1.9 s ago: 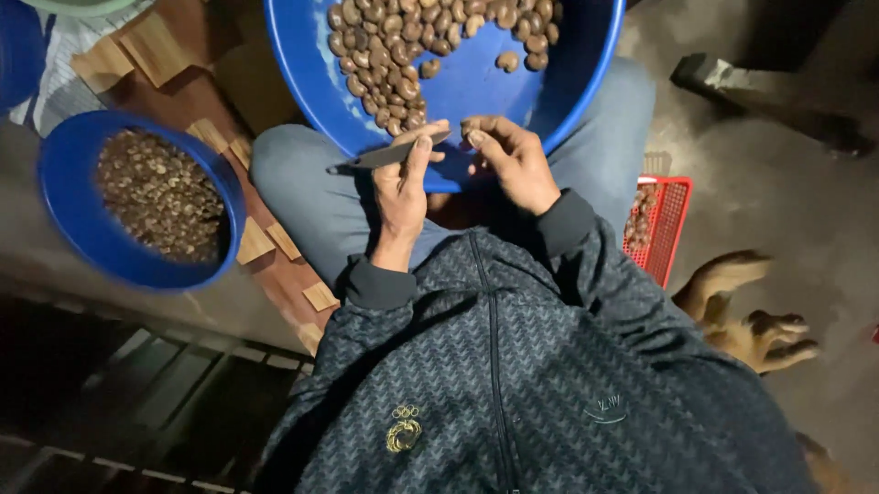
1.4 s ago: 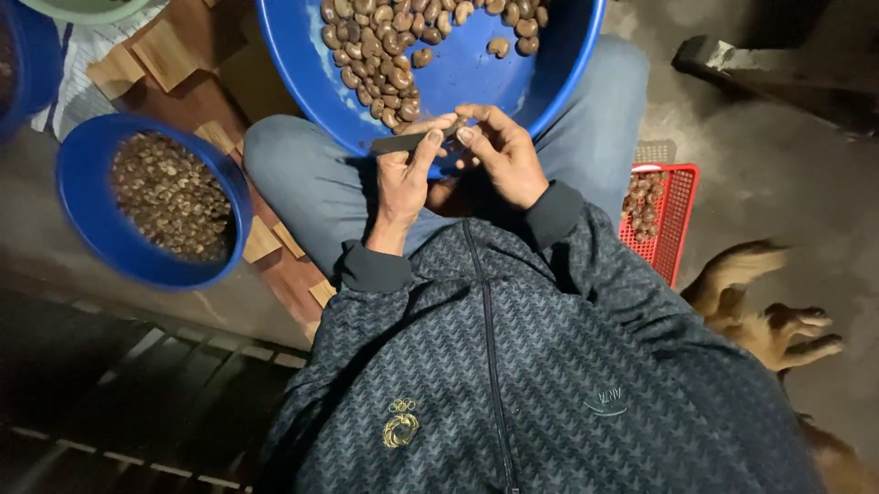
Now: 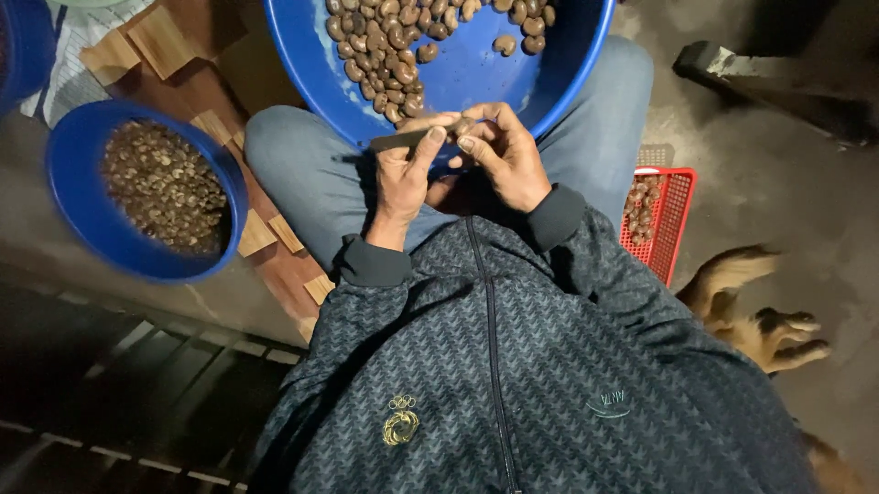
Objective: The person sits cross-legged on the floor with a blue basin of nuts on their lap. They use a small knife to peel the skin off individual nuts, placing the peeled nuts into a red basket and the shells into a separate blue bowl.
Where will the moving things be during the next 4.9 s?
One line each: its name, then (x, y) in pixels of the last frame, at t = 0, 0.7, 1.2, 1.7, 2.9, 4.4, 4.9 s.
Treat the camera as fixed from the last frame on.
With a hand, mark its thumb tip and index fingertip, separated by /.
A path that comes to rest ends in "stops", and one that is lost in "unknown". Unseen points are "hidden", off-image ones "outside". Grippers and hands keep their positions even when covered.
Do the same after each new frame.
right hand: (462, 138)/(463, 112) (460, 142)/(467, 120) (470, 132)/(477, 118) (469, 127)/(465, 114) (475, 123)/(466, 112) (476, 121)/(463, 124) (475, 115)/(462, 131)

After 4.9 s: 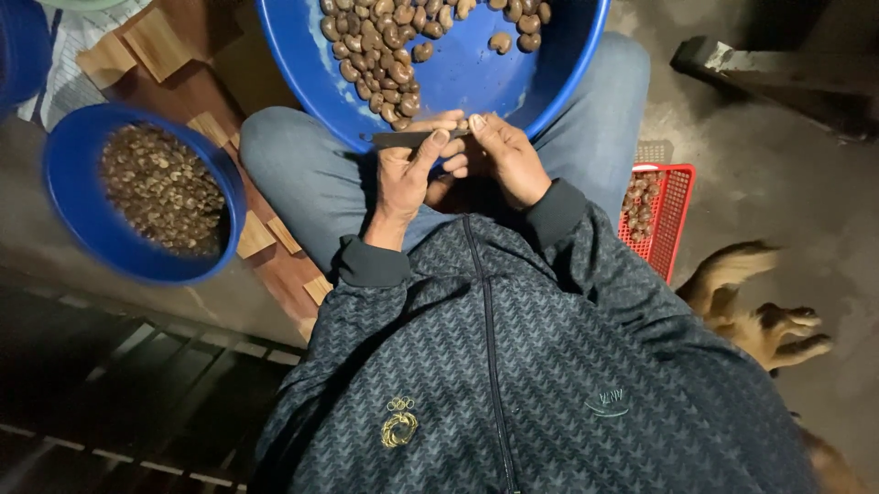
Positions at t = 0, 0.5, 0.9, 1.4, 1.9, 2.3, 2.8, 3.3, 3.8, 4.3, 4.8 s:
left hand: (446, 138)/(455, 130) (443, 135)/(451, 127) (445, 132)/(453, 124) (446, 134)/(453, 124) (443, 133)/(449, 121) (430, 128)/(441, 117) (437, 130)/(448, 121) (437, 130)/(447, 123) (440, 129)/(446, 122) (442, 130)/(448, 125) (431, 125)/(445, 118)
right hand: (472, 116)/(460, 132) (470, 119)/(461, 136) (471, 121)/(461, 137) (467, 126)/(458, 135) (469, 125)/(458, 134) (466, 123)/(460, 141) (467, 123)/(462, 139) (468, 125)/(462, 138) (467, 128)/(464, 129) (462, 134)/(465, 129) (461, 136)/(465, 131)

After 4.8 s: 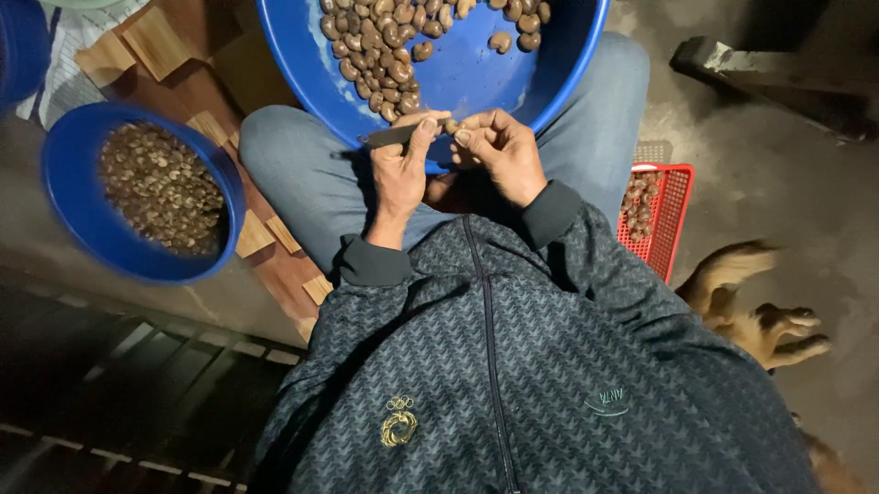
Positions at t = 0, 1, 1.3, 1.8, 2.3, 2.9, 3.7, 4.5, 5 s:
small knife: (401, 134) (403, 135) (396, 134) (385, 135) (396, 131) (395, 135) (378, 136) (376, 139) (386, 142)
brown nut: (452, 126) (454, 127) (455, 126) (531, 83) hidden hidden hidden hidden hidden
brown nut: (500, 41) (500, 41) (500, 41) (500, 41) (500, 41) (500, 41) hidden (449, 122) (451, 122)
left hand: (430, 123)/(444, 116) (436, 124)/(446, 120) (428, 119)/(438, 115) (406, 125)/(421, 116) (419, 124)/(435, 118) (414, 127)/(432, 124) (400, 132)/(417, 129) (398, 127)/(414, 116) (415, 133)/(431, 125)
right hand: (460, 134)/(464, 129) (461, 135)/(464, 128) (461, 134)/(464, 128) (540, 100)/(547, 84) (674, 185)/(673, 192) (691, 57)/(709, 36) (482, 55)/(476, 38) (441, 133)/(442, 117) (456, 126)/(451, 114)

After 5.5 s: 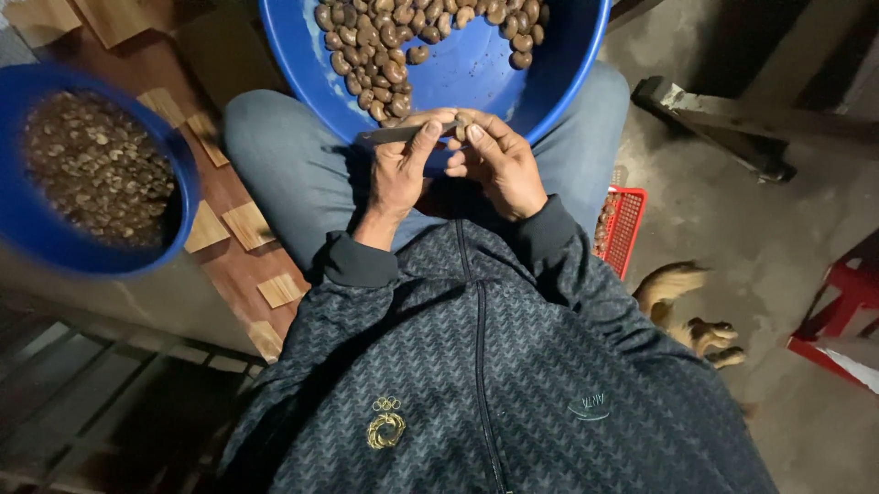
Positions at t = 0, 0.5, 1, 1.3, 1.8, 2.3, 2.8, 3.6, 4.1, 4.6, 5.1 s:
left hand: (437, 127)/(450, 120) (436, 126)/(449, 116) (437, 123)/(452, 116) (433, 124)/(450, 118) (443, 132)/(459, 127) (450, 138)/(465, 133) (450, 137)/(463, 131) (444, 133)/(458, 126) (447, 134)/(458, 130) (440, 127)/(454, 123) (435, 124)/(451, 121)
right hand: (473, 126)/(457, 114) (475, 127)/(459, 119) (461, 140)/(463, 109) (455, 145)/(460, 110) (455, 148)/(460, 117) (459, 149)/(463, 120) (462, 144)/(458, 124) (459, 146)/(464, 127) (458, 145)/(464, 127) (462, 141)/(462, 115) (480, 129)/(470, 112)

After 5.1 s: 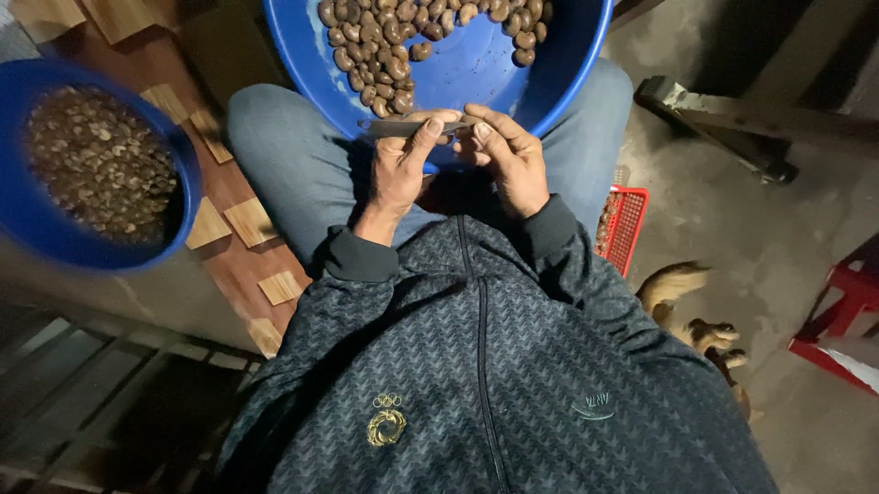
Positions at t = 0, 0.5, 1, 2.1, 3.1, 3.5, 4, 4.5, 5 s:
small knife: (408, 129) (406, 129) (410, 131) (415, 134) (421, 145) (408, 129) (409, 129) (398, 128) (402, 130)
brown nut: (470, 125) (469, 125) (470, 126) (467, 132) (470, 133) (646, 122) hidden hidden hidden
left hand: (438, 122)/(454, 119) (440, 125)/(452, 123) (441, 125)/(455, 123) (448, 127)/(457, 121) (458, 141)/(467, 132) (438, 125)/(449, 121) (436, 122)/(448, 116) (423, 124)/(435, 121) (427, 126)/(437, 121)
right hand: (483, 127)/(473, 110) (474, 136)/(473, 111) (461, 141)/(471, 108) (458, 146)/(468, 130) (463, 146)/(467, 136) (647, 120)/(659, 113) (628, 203)/(642, 213) (521, 28)/(526, 4) (514, 35)/(512, 13)

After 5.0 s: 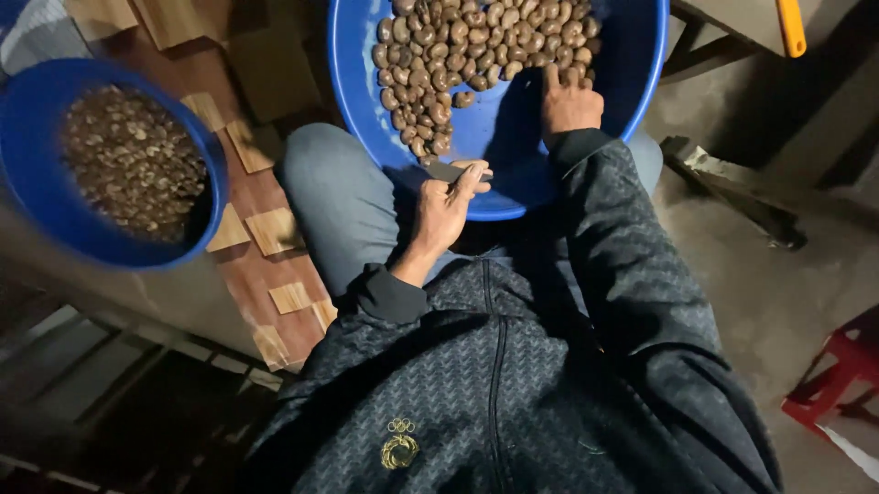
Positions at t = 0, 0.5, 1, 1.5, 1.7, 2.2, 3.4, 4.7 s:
small knife: (452, 173) (456, 170) (453, 174) (454, 184) (457, 186) (471, 187) (466, 172) (462, 191)
brown nut: hidden hidden hidden (505, 167) (507, 172) (513, 180) (520, 175) (511, 187)
left hand: (477, 174)/(485, 168) (481, 172)/(489, 170) (477, 171)/(488, 163) (488, 170)/(504, 160) (491, 174)/(510, 168) (511, 186)/(524, 182) (500, 170)/(513, 171) (502, 191)/(513, 190)
right hand: (554, 88)/(555, 69) (551, 92)/(556, 62) (548, 99)/(544, 89) (507, 179)/(512, 168) (507, 183)/(513, 168) (506, 191)/(510, 163) (508, 193)/(516, 164) (500, 203)/(508, 176)

